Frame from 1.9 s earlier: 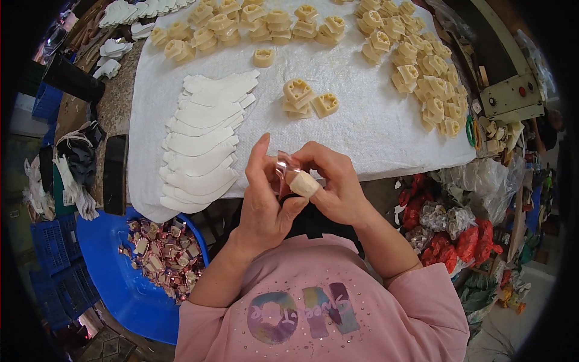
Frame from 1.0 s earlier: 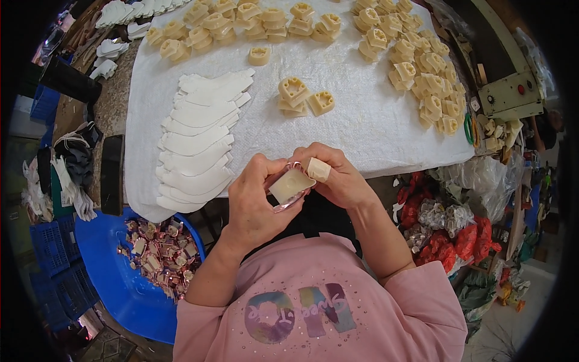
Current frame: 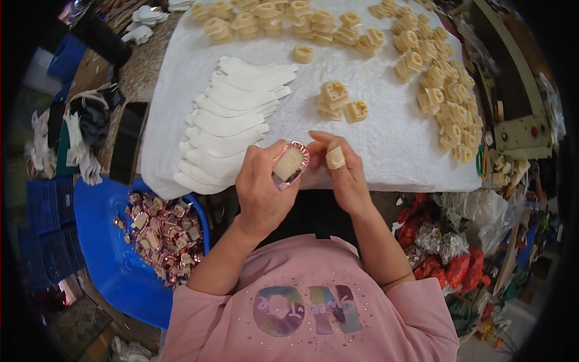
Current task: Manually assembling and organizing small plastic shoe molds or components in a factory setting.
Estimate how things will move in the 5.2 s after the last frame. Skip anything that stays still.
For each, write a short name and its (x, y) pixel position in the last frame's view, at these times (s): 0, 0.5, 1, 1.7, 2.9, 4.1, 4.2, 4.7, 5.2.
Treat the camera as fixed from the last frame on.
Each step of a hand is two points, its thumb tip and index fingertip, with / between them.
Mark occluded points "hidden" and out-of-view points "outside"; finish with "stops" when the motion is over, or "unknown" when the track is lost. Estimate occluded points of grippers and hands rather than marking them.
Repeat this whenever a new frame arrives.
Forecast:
plastic heel covered in pink foil: (289, 165) (142, 232) (141, 220) stops
beige plastic heel block: (356, 111) (356, 111) (356, 111) (356, 111) (347, 164) (314, 167) (311, 166) (312, 166) (314, 184)
white-backed pink foil strip: (199, 186) (199, 186) (207, 170) (273, 173) (286, 153) (294, 162) (293, 164) (303, 171) (309, 182)
left hand: (296, 166)/(281, 147) (149, 229)/(129, 225) (215, 175)/(190, 130) (285, 185)/(283, 163) (276, 152)/(295, 141) (282, 165)/(290, 147) (281, 169)/(289, 157) (299, 179)/(302, 164) (318, 180)/(308, 175)
right hand: (323, 149)/(310, 139) (266, 152)/(259, 133) (222, 154)/(215, 149) (304, 171)/(303, 159) (345, 170)/(358, 143) (325, 180)/(323, 169) (325, 180)/(319, 170) (323, 179)/(319, 173) (321, 192)/(319, 187)

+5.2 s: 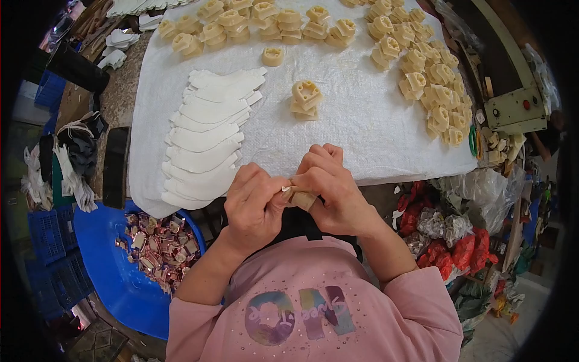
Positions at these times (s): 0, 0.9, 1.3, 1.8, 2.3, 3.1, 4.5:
beige plastic heel block: (291, 190) (282, 186) (291, 195) (290, 184) (297, 201) (286, 179) (290, 195)
white-backed pink foil strip: (287, 189) (294, 165) (301, 179) (290, 176) (303, 207) (282, 179) (282, 181)
left hand: (294, 186)/(284, 182) (275, 196)/(274, 196) (284, 203)/(282, 202) (288, 195)/(287, 198) (291, 204)/(282, 207) (290, 180)/(283, 174) (269, 187)/(272, 143)
right hand: (301, 196)/(297, 192) (313, 179)/(312, 162) (323, 176)/(306, 166) (308, 183)/(293, 179) (300, 194)/(288, 168) (294, 175)/(294, 166) (289, 168)/(274, 169)

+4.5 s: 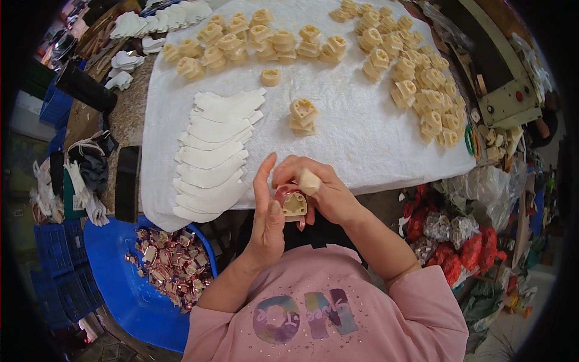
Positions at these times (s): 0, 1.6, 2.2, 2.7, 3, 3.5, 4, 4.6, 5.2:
beige plastic heel block: (293, 205) (291, 200) (280, 191) (283, 195) (290, 189) (295, 196) (299, 193) (281, 186) (258, 202)
white-backed pink foil strip: (286, 193) (282, 197) (275, 189) (282, 193) (288, 200) (293, 207) (299, 193) (281, 186) (257, 200)
left hand: (274, 198)/(275, 159) (294, 213)/(276, 165) (302, 215)/(272, 159) (310, 224)/(272, 160) (303, 206)/(285, 166) (300, 202)/(294, 176) (308, 193)/(291, 181) (300, 188)/(277, 176) (257, 209)/(250, 203)
right hand: (292, 181)/(279, 183) (295, 186)/(278, 182) (296, 189)/(292, 171) (287, 203)/(284, 185) (301, 186)/(292, 174) (299, 177)/(300, 183) (308, 172)/(292, 174) (302, 176)/(288, 163) (268, 205)/(265, 185)

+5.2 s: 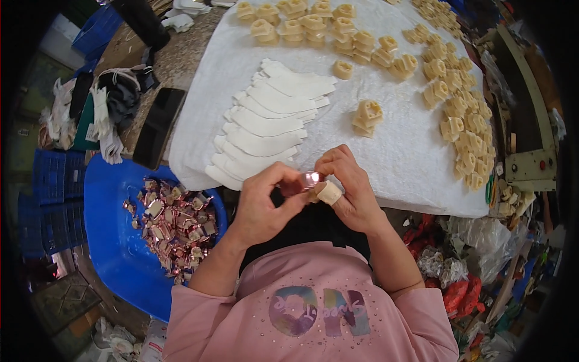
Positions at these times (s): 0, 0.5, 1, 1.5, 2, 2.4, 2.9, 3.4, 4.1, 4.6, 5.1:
beige plastic heel block: (306, 185) (153, 209) stops
beige plastic heel block: (369, 112) (369, 112) (369, 112) (369, 112) (369, 112) (369, 112) (375, 107) (396, 137) (347, 189) (344, 186) (335, 172)
white-backed pink foil strip: (306, 182) (153, 209) stops
white-backed pink foil strip: (226, 180) (226, 180) (245, 184) (266, 140) (289, 167) (351, 141) (364, 145) (336, 148) (317, 170) stops
left hand: (301, 191)/(295, 183) (161, 217)/(154, 212) (223, 169)/(228, 155) (219, 164)/(226, 152) (297, 167)/(313, 163) (346, 142)/(353, 137) (361, 151)/(361, 137) (340, 147)/(342, 144) (320, 168)/(343, 162) (322, 171)/(347, 160) (310, 169)/(319, 164)
right hand: (313, 190)/(317, 170) (292, 165)/(286, 146) (278, 185)/(274, 177) (289, 148)/(283, 141) (330, 178)/(322, 166) (374, 129)/(371, 105) (379, 113)/(380, 107) (399, 142)/(403, 126) (347, 187)/(363, 182) (346, 190)/(354, 180) (344, 188)/(343, 179)

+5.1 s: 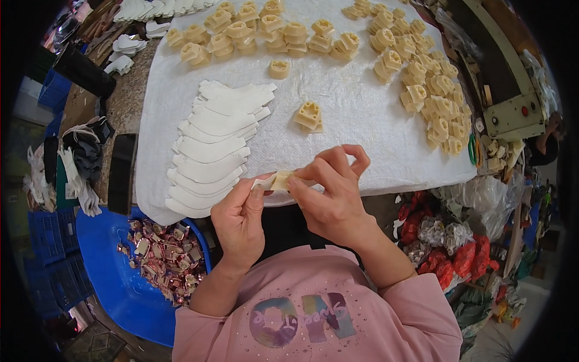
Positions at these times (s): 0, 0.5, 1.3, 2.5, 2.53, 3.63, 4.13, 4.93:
beige plastic heel block: (284, 181) (287, 178) (297, 194) (284, 195) (284, 197) (293, 192) (298, 201) (305, 194)
white-backed pink foil strip: (267, 183) (277, 183) (293, 198) (295, 194) (295, 196) (303, 194) (307, 207) (302, 197)
left hand: (257, 185)/(268, 176) (277, 191)/(278, 175) (293, 197)/(285, 200) (282, 201)/(277, 201) (284, 201)/(278, 202) (286, 201)/(281, 204) (299, 205)/(290, 206) (301, 195)/(296, 189)
right hand: (301, 194)/(293, 187) (300, 188)/(294, 184) (300, 203)/(289, 193) (310, 217)/(312, 187) (304, 216)/(307, 185) (308, 185)/(299, 180) (297, 193)/(290, 172) (302, 191)/(306, 184)

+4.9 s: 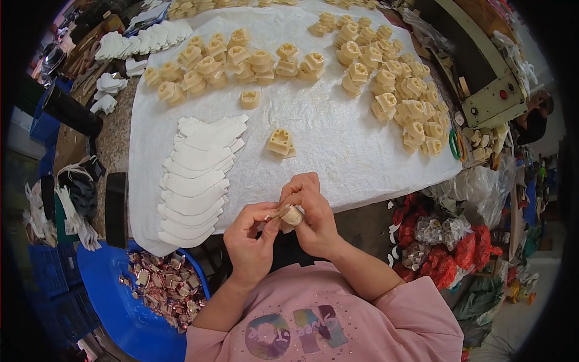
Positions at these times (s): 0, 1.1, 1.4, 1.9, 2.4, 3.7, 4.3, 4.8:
beige plastic heel block: (283, 217) (286, 236) (306, 251) (275, 244) (267, 227) (291, 235) (279, 214) (179, 235)
white-backed pink foil strip: (281, 220) (284, 223) (293, 239) (271, 239) (258, 220) (284, 226) (272, 212) (179, 235)
left hand: (279, 219)/(275, 213) (279, 231)/(280, 197) (289, 251)/(291, 204) (259, 237)/(260, 208) (261, 235)/(246, 188) (300, 237)/(277, 225) (292, 206)/(273, 208) (192, 230)/(171, 226)
right hand: (281, 214)/(284, 208) (297, 237)/(297, 214) (292, 233)/(284, 233) (283, 243)/(261, 229) (290, 223)/(280, 195) (301, 219)/(286, 220) (288, 198)/(273, 193) (355, 245)/(350, 251)

